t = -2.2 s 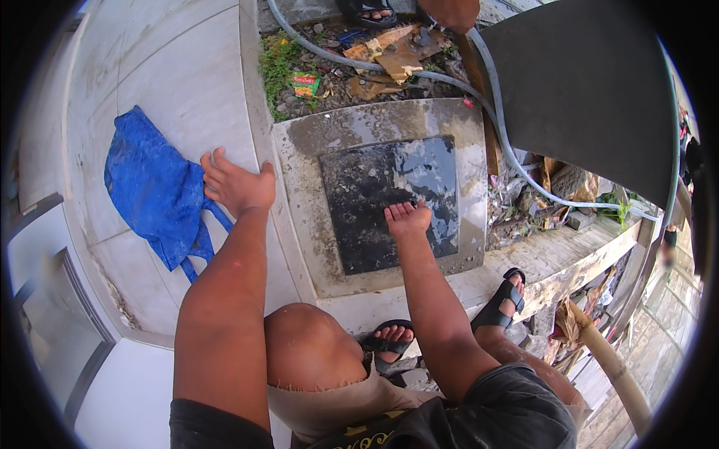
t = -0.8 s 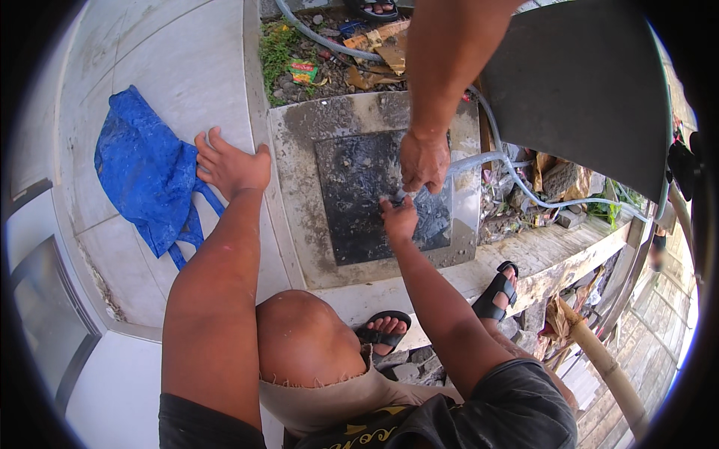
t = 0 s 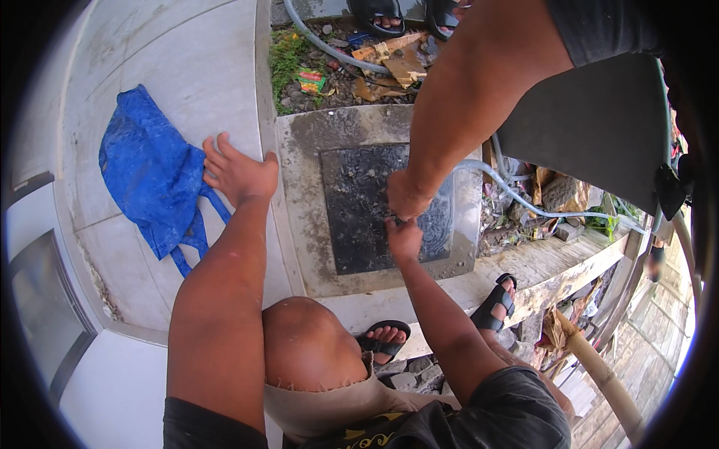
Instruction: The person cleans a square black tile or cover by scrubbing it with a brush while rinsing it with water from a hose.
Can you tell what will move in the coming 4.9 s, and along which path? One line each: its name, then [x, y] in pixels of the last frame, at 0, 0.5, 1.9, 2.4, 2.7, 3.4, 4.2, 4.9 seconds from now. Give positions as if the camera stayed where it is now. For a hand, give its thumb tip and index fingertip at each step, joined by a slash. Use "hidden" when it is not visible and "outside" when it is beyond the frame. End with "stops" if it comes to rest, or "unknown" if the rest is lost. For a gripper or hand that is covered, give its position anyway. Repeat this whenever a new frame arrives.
right hand: [388, 219]/[401, 216] [400, 236]/[425, 228] [364, 237]/[424, 221] [367, 237]/[422, 224] [366, 238]/[423, 222] [368, 239]/[415, 223] [372, 242]/[391, 228] [351, 255]/[358, 227]

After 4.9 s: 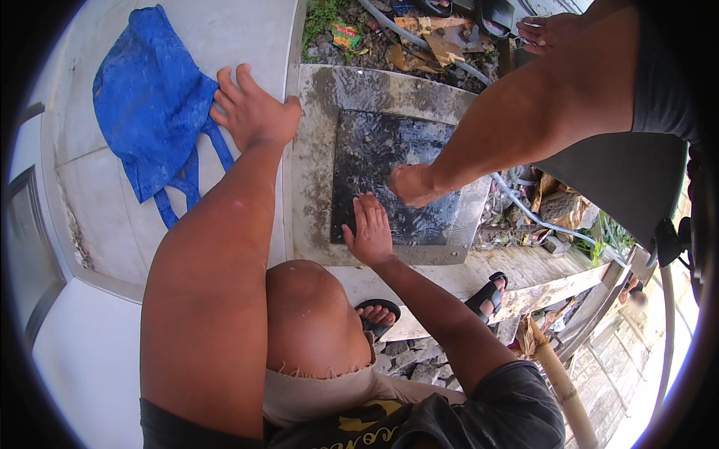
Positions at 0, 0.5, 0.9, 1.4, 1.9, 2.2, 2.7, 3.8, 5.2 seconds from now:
right hand: [349, 225]/[363, 196] [361, 223]/[378, 197] [362, 229]/[379, 202] [364, 230]/[381, 201] [360, 227]/[377, 199] [359, 230]/[376, 200] [357, 237]/[374, 201] [392, 193]/[413, 182] [391, 185]/[392, 188]

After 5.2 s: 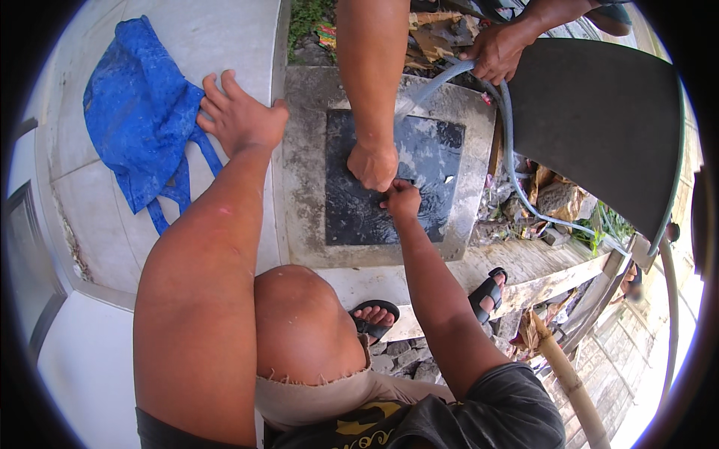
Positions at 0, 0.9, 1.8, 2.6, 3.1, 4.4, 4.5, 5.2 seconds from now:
right hand: [385, 184]/[387, 186] [391, 183]/[394, 185] [390, 182]/[395, 186] [458, 188]/[462, 187] [389, 188]/[407, 182] [390, 182]/[400, 188] [392, 181]/[400, 186] [459, 191]/[482, 186]

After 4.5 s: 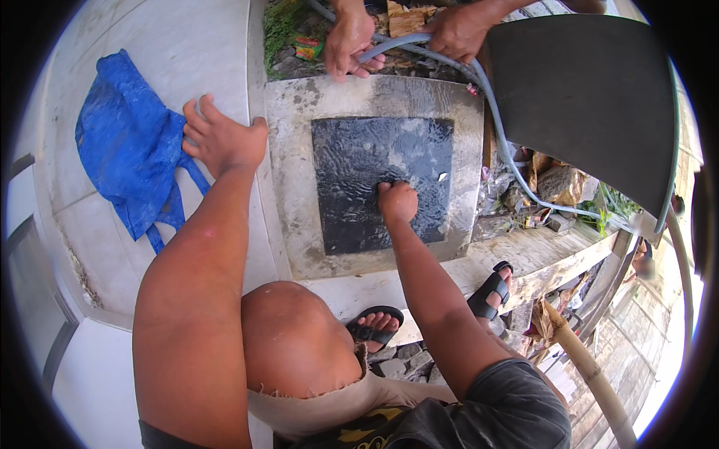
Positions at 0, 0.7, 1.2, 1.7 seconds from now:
small whitish scrap of debris: [442, 176] [442, 176] [480, 198] [486, 208]
left hand: [251, 118]/[206, 96] [246, 121]/[202, 99] [243, 120]/[199, 96] [230, 114]/[190, 94]
right hand: [383, 185]/[393, 189] [453, 187]/[475, 179] [460, 208]/[465, 203] [476, 210]/[483, 200]

